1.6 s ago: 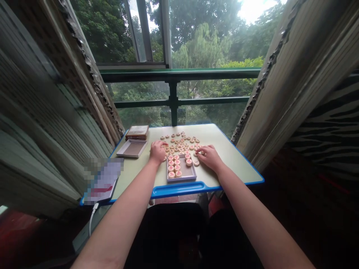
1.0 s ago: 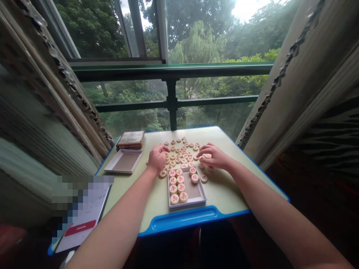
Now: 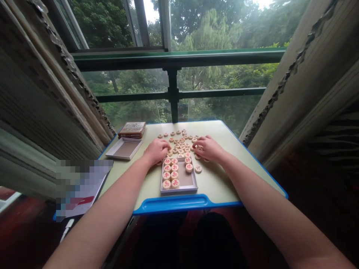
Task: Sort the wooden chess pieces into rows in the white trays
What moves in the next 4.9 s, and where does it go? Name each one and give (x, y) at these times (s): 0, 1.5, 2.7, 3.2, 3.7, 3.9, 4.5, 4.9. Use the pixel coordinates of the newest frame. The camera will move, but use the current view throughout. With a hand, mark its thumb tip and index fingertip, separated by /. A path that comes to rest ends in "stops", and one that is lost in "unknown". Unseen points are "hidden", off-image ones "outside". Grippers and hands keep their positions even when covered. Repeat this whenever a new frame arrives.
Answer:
round wooden chess piece with red character: hidden hidden (186, 149) (191, 165) (189, 174) stops
left hand: (166, 148)/(171, 149) (150, 140)/(158, 135) (184, 154)/(185, 147) (177, 160)/(183, 154) (164, 150)/(168, 150) (165, 151)/(169, 152) (166, 153)/(170, 155) (167, 154)/(170, 155)
right hand: (195, 148)/(194, 148) (177, 140)/(175, 141) (184, 150)/(185, 146) (190, 173)/(188, 170) (186, 182)/(186, 182) (187, 181)/(186, 181) (189, 177)/(190, 180) (188, 177)/(189, 181)

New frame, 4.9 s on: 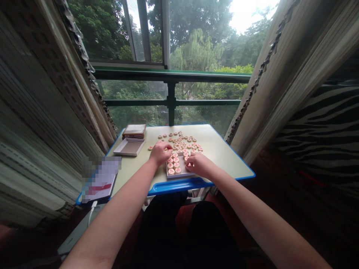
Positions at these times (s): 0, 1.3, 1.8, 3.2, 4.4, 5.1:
left hand: (170, 149)/(172, 151) (152, 146)/(154, 138) (152, 145)/(155, 139) (159, 142)/(159, 142) (161, 143)/(162, 143) (165, 142)/(167, 142)
right hand: (188, 166)/(188, 169) (197, 144)/(195, 144) (197, 145)/(194, 145) (198, 145)/(195, 143) (197, 143)/(197, 146) (193, 154)/(194, 153)

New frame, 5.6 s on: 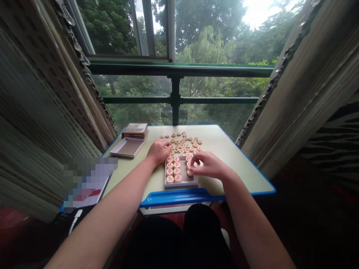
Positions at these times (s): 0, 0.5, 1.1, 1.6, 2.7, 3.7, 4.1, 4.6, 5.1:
left hand: (171, 146)/(172, 148) (174, 149)/(174, 151) (174, 150)/(175, 152) (173, 144)/(174, 144) (171, 148)/(172, 152) (156, 145)/(161, 141) (154, 147)/(160, 142) (154, 146)/(160, 142) (187, 155)/(188, 152)
right hand: (192, 168)/(193, 166) (190, 172)/(194, 171) (208, 152)/(207, 151) (203, 154)/(203, 153) (201, 157)/(201, 155) (197, 148)/(192, 148) (190, 153)/(188, 154) (194, 155)/(190, 154) (190, 160)/(197, 158)

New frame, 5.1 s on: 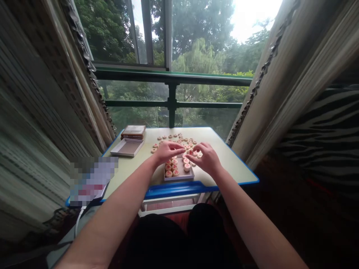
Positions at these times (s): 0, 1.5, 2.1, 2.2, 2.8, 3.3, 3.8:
round wooden chess piece with red character: (187, 153) (188, 171) stops
left hand: (185, 151)/(185, 149) (177, 149)/(177, 152) (176, 148)/(175, 152) (175, 148)/(174, 152) (158, 144)/(160, 140) (159, 144)/(163, 141) (160, 143)/(164, 142)
right hand: (187, 155)/(193, 153) (191, 175)/(186, 172) (191, 176)/(188, 177) (192, 176)/(188, 176) (194, 146)/(192, 147) (189, 148)/(188, 148) (190, 154)/(188, 151)

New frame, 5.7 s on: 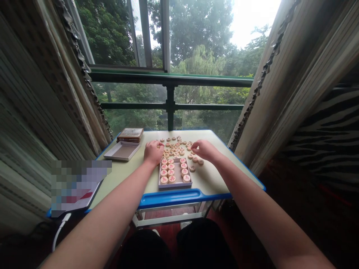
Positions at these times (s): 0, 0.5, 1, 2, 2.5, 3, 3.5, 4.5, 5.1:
left hand: (161, 146)/(164, 147) (161, 146)/(164, 148) (160, 147)/(164, 148) (151, 143)/(157, 138) (162, 147)/(160, 147) (160, 148)/(161, 148) (163, 148)/(161, 148) (165, 145)/(168, 142) (166, 141)/(166, 142)

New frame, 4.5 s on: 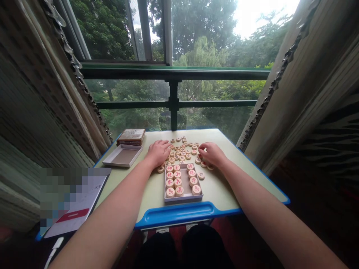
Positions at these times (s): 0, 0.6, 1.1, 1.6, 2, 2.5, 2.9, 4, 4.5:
round wooden chess piece with red character: hidden hidden (163, 145) (170, 139) (183, 148) (182, 151) (181, 164) stops
left hand: (169, 149)/(172, 145) (170, 144)/(169, 144) (166, 146)/(165, 147) (173, 138)/(170, 135) (185, 148)/(185, 147) (184, 151)/(185, 150) (178, 150)/(179, 149) (177, 165)/(178, 164) (177, 165)/(178, 164)
right hand: (200, 150)/(199, 151) (200, 153)/(197, 155) (200, 156)/(196, 155) (195, 150)/(192, 149) (184, 153)/(182, 149) (183, 154)/(182, 150) (182, 168)/(180, 164) stops

